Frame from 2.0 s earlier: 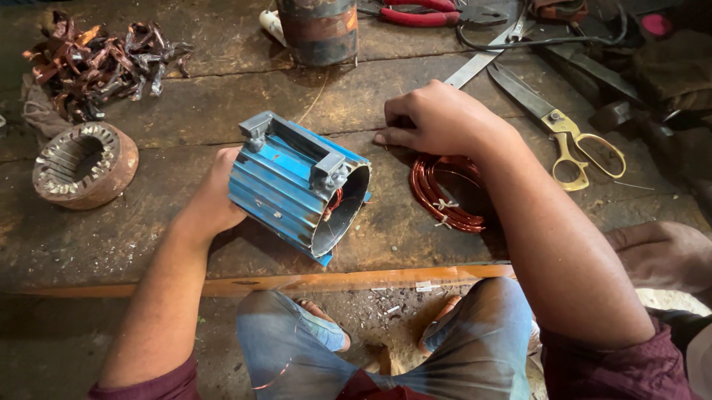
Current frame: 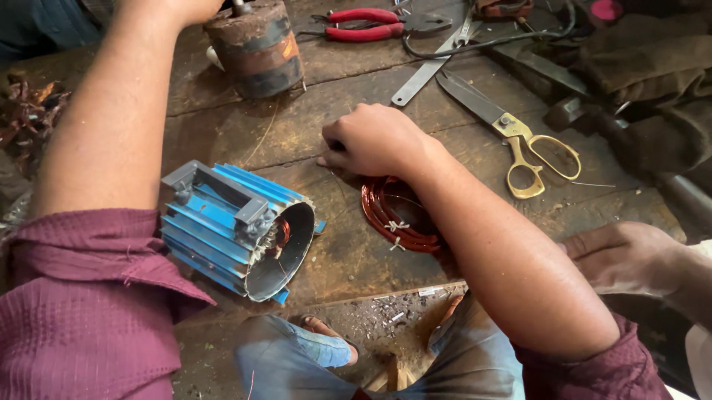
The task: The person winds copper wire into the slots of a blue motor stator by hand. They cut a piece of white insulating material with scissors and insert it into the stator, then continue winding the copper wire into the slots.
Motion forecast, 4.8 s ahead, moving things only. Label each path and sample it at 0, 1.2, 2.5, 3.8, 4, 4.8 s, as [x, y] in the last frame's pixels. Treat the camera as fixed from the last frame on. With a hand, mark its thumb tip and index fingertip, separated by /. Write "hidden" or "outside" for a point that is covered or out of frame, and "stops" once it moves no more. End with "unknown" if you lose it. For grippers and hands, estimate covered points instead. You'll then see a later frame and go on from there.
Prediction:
left hand: [230, 2]/[219, 3] [114, 140]/[123, 140] outside outside outside outside
right hand: [322, 162]/[344, 150] [323, 162]/[342, 147] [502, 208]/[520, 182] [475, 218]/[463, 206] [455, 244]/[449, 217] [472, 302]/[467, 301]

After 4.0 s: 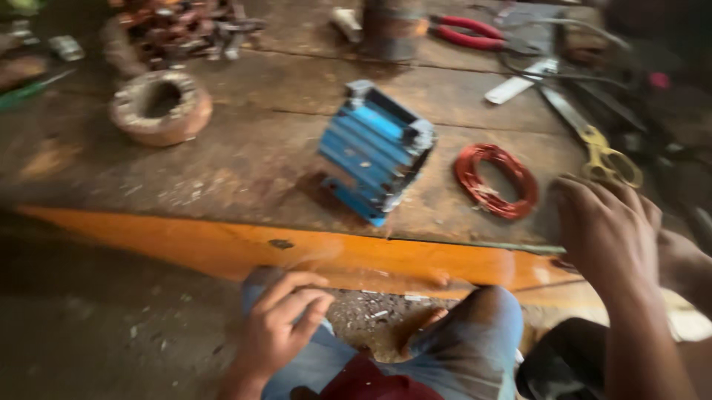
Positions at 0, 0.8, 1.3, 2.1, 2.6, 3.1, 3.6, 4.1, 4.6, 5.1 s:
large white insulation sheet: hidden hidden hidden hidden hidden hidden hidden hidden outside [300, 18]
small white slot liner: hidden hidden hidden [488, 98] [492, 48] [506, 36] [507, 50] [516, 44] stops
left hand: [324, 302]/[323, 295] [271, 277]/[277, 274] [301, 24]/outside [380, 12]/[401, 45] [413, 65]/[412, 70] [418, 74]/[414, 77] [416, 74]/[413, 78] [414, 70]/[411, 73] [413, 70]/[409, 73] outside
right hand: [559, 206]/[560, 185] [585, 239]/[582, 237] [540, 31]/[544, 24] [486, 86]/[481, 82] [498, 50]/[503, 47] [512, 41]/[515, 40] [514, 47]/[517, 47] [525, 40]/[529, 41] stops

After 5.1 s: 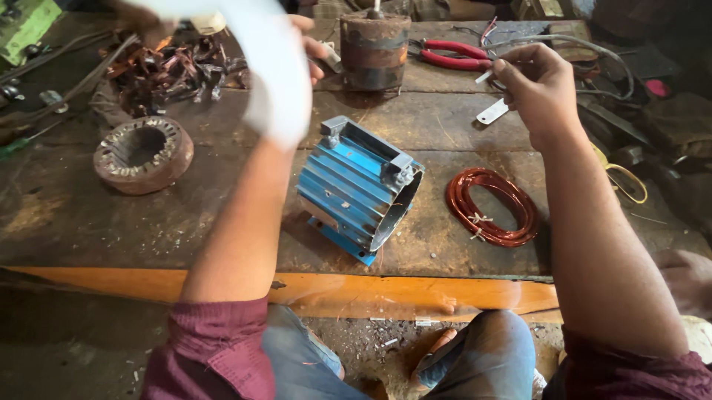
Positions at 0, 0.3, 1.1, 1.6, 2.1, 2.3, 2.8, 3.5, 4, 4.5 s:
gold-handled scissors: [607, 169] [607, 169] [607, 169] [582, 172] [428, 291] outside [276, 370] [285, 370] outside [391, 380]
large white insulation sheet: [265, 61] [169, 101] [170, 123] [7, 217] outside [100, 343] [239, 345] [261, 323] [293, 333] hidden
small white slot liner: [484, 77] [481, 77] [633, 111] hidden hidden hidden hidden [588, 158] stops
left hand: [303, 35]/[312, 27] [267, 131]/[277, 117] [123, 208]/[104, 200] outside outside outside [150, 353]/[141, 338] [191, 353]/[216, 307] [205, 361]/[213, 310] unknown
right hand: [497, 64]/[501, 63] [496, 65]/[502, 62] [651, 108]/[664, 100] [575, 201]/[601, 188] [417, 346]/[419, 325] outside outside outside outside outside

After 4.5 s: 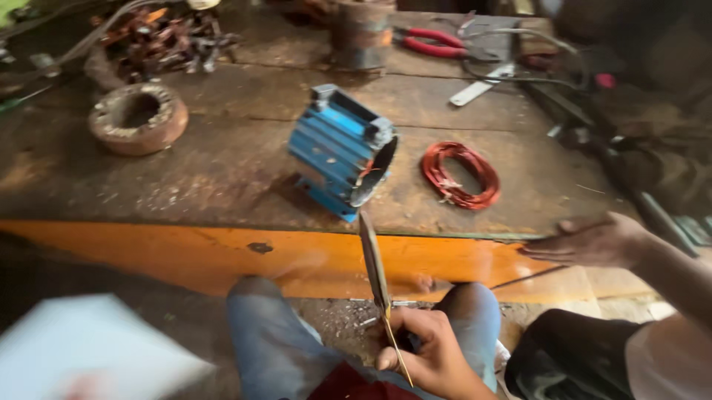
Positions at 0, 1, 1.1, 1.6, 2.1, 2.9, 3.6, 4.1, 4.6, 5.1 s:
gold-handled scissors: [385, 309] [489, 304] [485, 301] [491, 293] [506, 292] [512, 300] [515, 293] [534, 308] [530, 306] [527, 307]
curved white insulation strip: hidden [616, 147] [615, 148] [602, 174] [602, 197] [592, 231] [584, 250] [622, 114] [579, 129] [579, 129]
white insulation strip: hidden [595, 123] [591, 125] [572, 156] [576, 188] [575, 207] [573, 214] [649, 133] [548, 111] [602, 153]
right hand: [375, 363]/[382, 335] [475, 361]/[455, 330] [472, 356]/[456, 330] [467, 345]/[458, 332] [477, 333]/[467, 320] [480, 336]/[465, 313] [482, 327]/[471, 320] [504, 340]/[499, 345] [499, 340]/[500, 352] [495, 337]/[495, 348]

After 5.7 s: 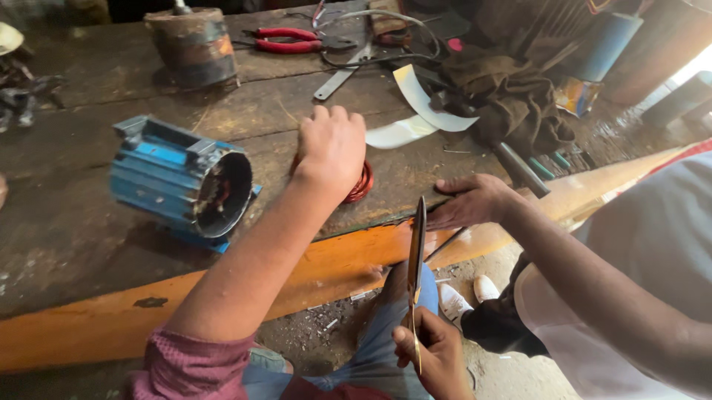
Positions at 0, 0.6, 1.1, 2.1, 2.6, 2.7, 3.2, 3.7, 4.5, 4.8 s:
blue motor stator housing: [182, 181] [182, 181] [182, 181] [182, 181] [182, 181] [182, 181] [182, 181] [209, 178] [183, 188] [187, 190]
gold-handled scissors: [414, 298] [394, 270] [381, 265] [411, 154] [386, 154] stops
white insulation strip: [395, 133] [397, 159] [390, 187] [396, 178] stops
small folded white insulation piece: hidden hidden hidden [373, 174] [288, 310] [277, 314] [228, 202] hidden hidden hidden
left hand: [360, 143]/[346, 126] [382, 169]/[383, 156] [362, 189]/[367, 174] [363, 176]/[365, 167] [278, 307]/[271, 299] [270, 310]/[261, 302] [73, 177]/[67, 173] [177, 142]/[198, 143] [185, 185]/[199, 163] [181, 174]/[197, 150]
right hand: [397, 330]/[402, 339] [392, 308]/[383, 312] [370, 304]/[368, 301] [413, 176]/[431, 182] [298, 321]/[293, 296] [294, 319]/[285, 299] [248, 221]/[243, 209] [222, 202]/[221, 192] stops

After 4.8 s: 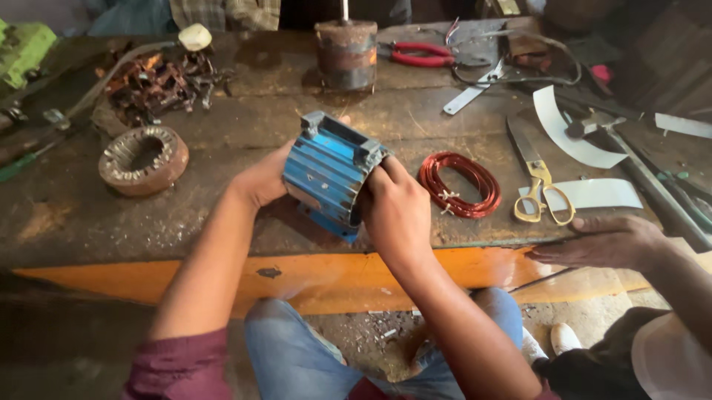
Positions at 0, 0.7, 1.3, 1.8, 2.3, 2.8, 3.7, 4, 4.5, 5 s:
blue motor stator housing: [334, 174] [334, 176] [334, 176] [341, 184] [342, 181] [331, 182] [329, 176] [330, 181] [322, 177] [335, 157]
left hand: [321, 160]/[334, 140] [322, 162]/[326, 154] [320, 154]/[326, 139] [329, 158]/[338, 148] [326, 161]/[336, 149] [350, 245]/[345, 219] [350, 237]/[342, 211] [332, 258]/[270, 194] [332, 231]/[267, 171] [368, 254]/[377, 223]
right hand: [365, 190]/[369, 177] [363, 189]/[375, 184] [369, 183]/[383, 172] [365, 199]/[377, 158] [366, 194]/[381, 166] [364, 225]/[356, 208] [357, 215]/[358, 197] [383, 223]/[376, 206] [367, 236]/[358, 195] [387, 196]/[381, 158]

